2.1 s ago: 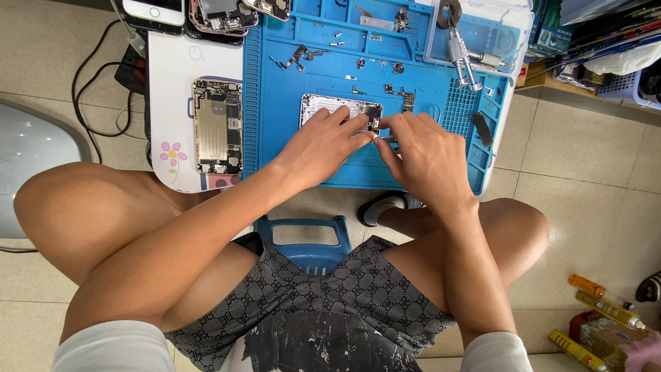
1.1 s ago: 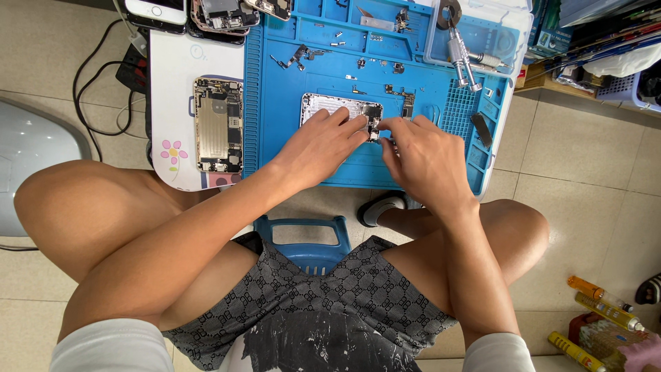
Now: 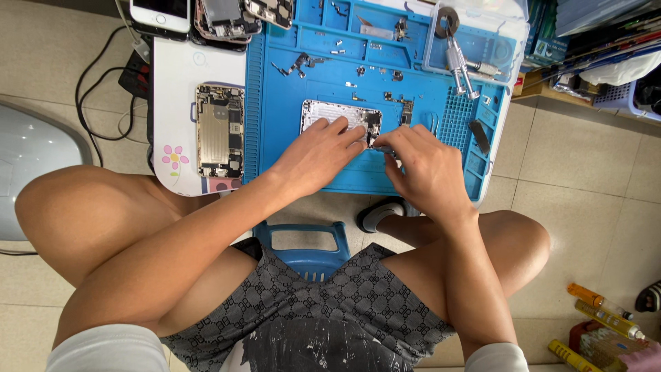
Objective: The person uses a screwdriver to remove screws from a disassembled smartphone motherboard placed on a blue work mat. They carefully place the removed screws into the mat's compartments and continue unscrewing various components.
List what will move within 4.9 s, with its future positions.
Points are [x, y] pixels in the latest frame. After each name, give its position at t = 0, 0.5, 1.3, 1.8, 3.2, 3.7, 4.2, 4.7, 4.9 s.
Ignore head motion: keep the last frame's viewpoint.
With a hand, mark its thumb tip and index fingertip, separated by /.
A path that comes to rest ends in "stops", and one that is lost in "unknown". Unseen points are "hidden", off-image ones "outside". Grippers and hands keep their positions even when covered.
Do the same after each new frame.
blue precision screwdriver: [390, 151] [391, 147] [422, 147] [421, 147] [421, 142] [436, 140] [418, 129] [405, 128] [403, 128]
left hand: [354, 142]/[354, 151] [348, 140]/[358, 148] [367, 145]/[372, 135] [371, 141]/[375, 139] [350, 154]/[344, 154] [351, 158]/[354, 146] [362, 168]/[368, 137] stops
right hand: [391, 154]/[380, 144] [388, 150]/[383, 142] [413, 148]/[417, 137] [413, 147]/[420, 139] [410, 136]/[418, 130] [418, 130]/[432, 121] [410, 117]/[412, 124] [392, 121]/[398, 126] [387, 122]/[395, 127]

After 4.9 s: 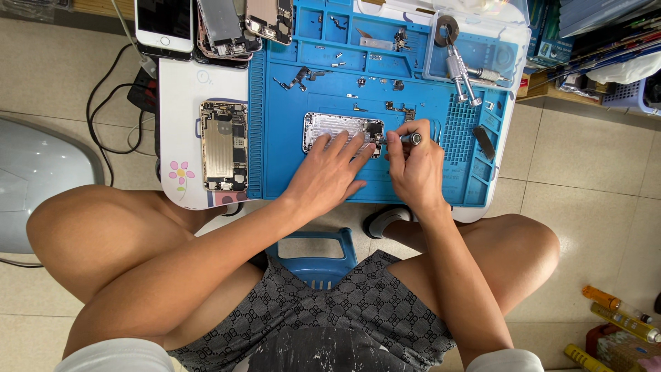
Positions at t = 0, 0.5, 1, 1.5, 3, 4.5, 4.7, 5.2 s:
blue precision screwdriver: [405, 138] [405, 139] [405, 135] [392, 140] [387, 138] [441, 81] [439, 73] [439, 73]
right hand: [388, 133]/[397, 137] [388, 133]/[396, 137] [389, 136]/[402, 124] [387, 136]/[383, 125] [384, 140]/[379, 132] [440, 69]/[444, 68] [450, 70]/[452, 72] [455, 100]/[470, 93]

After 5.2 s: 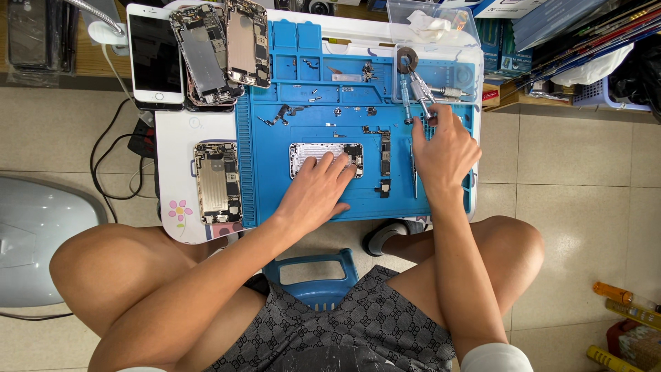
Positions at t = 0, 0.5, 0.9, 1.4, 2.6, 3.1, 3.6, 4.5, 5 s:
gray-grip metal screwdriver: [419, 95] [445, 121] [381, 163] [374, 161] [375, 159] [363, 161] [362, 161] [362, 159] [370, 158]
right hand: [421, 120]/[433, 113] [461, 126]/[467, 120] [386, 156]/[392, 156] [376, 156]/[384, 156] [362, 148]/[374, 156] [360, 164]/[358, 157] [364, 164]/[359, 159] [357, 164]/[360, 151] [363, 158]/[365, 150]

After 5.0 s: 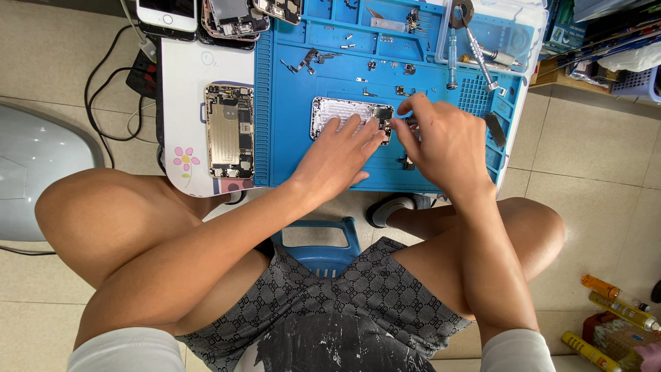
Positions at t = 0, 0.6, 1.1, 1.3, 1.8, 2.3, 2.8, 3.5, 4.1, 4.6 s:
gray-grip metal screwdriver: [408, 123] [397, 125] [393, 122] [392, 122] [389, 123] [393, 124] [390, 123] [391, 125] [392, 122] [415, 129]
right hand: [401, 122]/[404, 113] [387, 124]/[394, 125] [399, 107]/[392, 103] [402, 107]/[393, 106] [397, 107]/[396, 107] [396, 110]/[395, 106] [396, 109]/[396, 109] [396, 119]/[394, 115] [399, 112]/[398, 113] [403, 124]/[412, 115]

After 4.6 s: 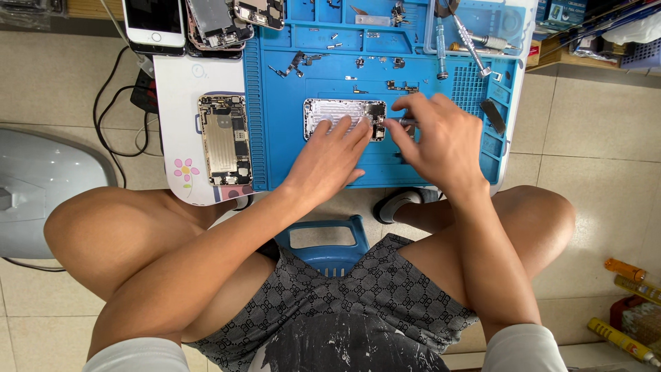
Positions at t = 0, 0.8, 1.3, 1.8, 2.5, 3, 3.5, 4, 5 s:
blue precision screwdriver: [441, 50] [441, 50] [441, 50] [441, 50] [441, 50] [441, 50] [441, 50] [441, 50] [502, 81]
gray-grip metal screwdriver: [404, 123] [491, 127] [498, 128] [498, 127] [495, 127] [500, 114] [497, 50] [485, 46] [462, 40]
left hand: [360, 172]/[371, 132] [361, 172]/[375, 132] [360, 172]/[373, 132] [358, 172]/[369, 135] [350, 143]/[351, 146] [351, 148]/[352, 150] [368, 144]/[360, 144] [383, 128]/[377, 139] [386, 103]/[397, 106]
right hand: [392, 119]/[399, 109] [524, 123]/[491, 114] [486, 124]/[482, 112] [491, 119]/[479, 117] [485, 119]/[474, 119] [482, 102]/[475, 104] [492, 48]/[502, 29] [458, 40]/[460, 26] [531, 83]/[508, 71]

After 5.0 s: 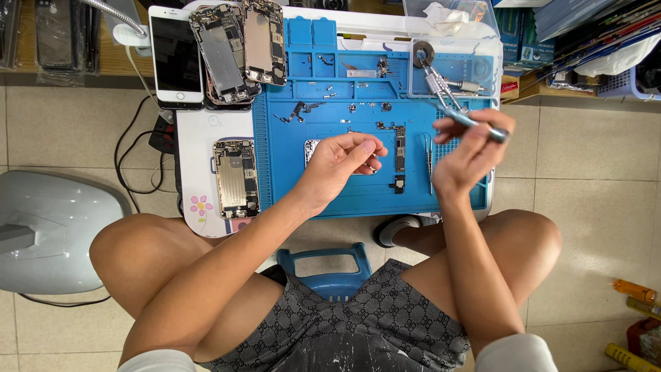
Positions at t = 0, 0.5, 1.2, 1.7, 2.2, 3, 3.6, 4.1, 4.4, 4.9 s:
blue precision screwdriver: [470, 122] [450, 200] [411, 248] [411, 247] [411, 246] [423, 168] [398, 171] stops
left hand: [372, 144]/[382, 145] [383, 163]/[396, 167] [387, 190]/[397, 195] [386, 192]/[396, 196] [386, 191]/[402, 191] [360, 181]/[367, 167] [357, 170]/[361, 166] stops
right hand: [489, 125]/[472, 115] [424, 186]/[432, 173] [391, 223]/[403, 227] [389, 221]/[400, 226] [391, 217]/[402, 223] [414, 159]/[406, 168] [378, 163]/[382, 171] [376, 164]/[381, 172] stops

